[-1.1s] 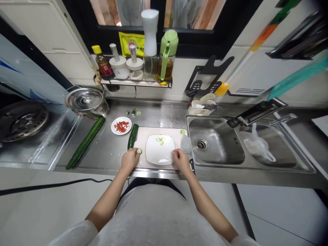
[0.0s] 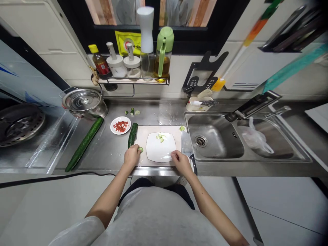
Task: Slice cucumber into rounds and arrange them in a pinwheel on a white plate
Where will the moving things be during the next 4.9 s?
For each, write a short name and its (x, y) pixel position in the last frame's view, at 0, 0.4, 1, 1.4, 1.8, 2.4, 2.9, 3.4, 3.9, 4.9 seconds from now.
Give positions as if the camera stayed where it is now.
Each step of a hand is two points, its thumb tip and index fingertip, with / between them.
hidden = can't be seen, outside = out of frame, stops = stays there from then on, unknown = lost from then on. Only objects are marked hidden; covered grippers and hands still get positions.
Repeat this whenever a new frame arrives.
thin cucumber slice: (140, 149) (140, 149) (157, 147) (158, 147) (162, 147) (171, 149) (171, 148) stops
left hand: (140, 150)/(139, 149) (139, 150)/(139, 150) (159, 150)/(156, 147) (153, 143)/(154, 146) (161, 145)/(159, 143) (171, 147)/(169, 143) (169, 146)/(169, 142) (166, 146)/(168, 144) (168, 145)/(168, 143) (155, 140)/(155, 139)
right hand: (172, 155)/(171, 156) (171, 154)/(170, 156) (158, 149)/(157, 151) (161, 146)/(161, 147) (165, 147)/(165, 148) (174, 150)/(173, 152) (174, 148)/(174, 151) (174, 149)/(172, 147) (174, 151)/(172, 149) (180, 149)/(179, 147)

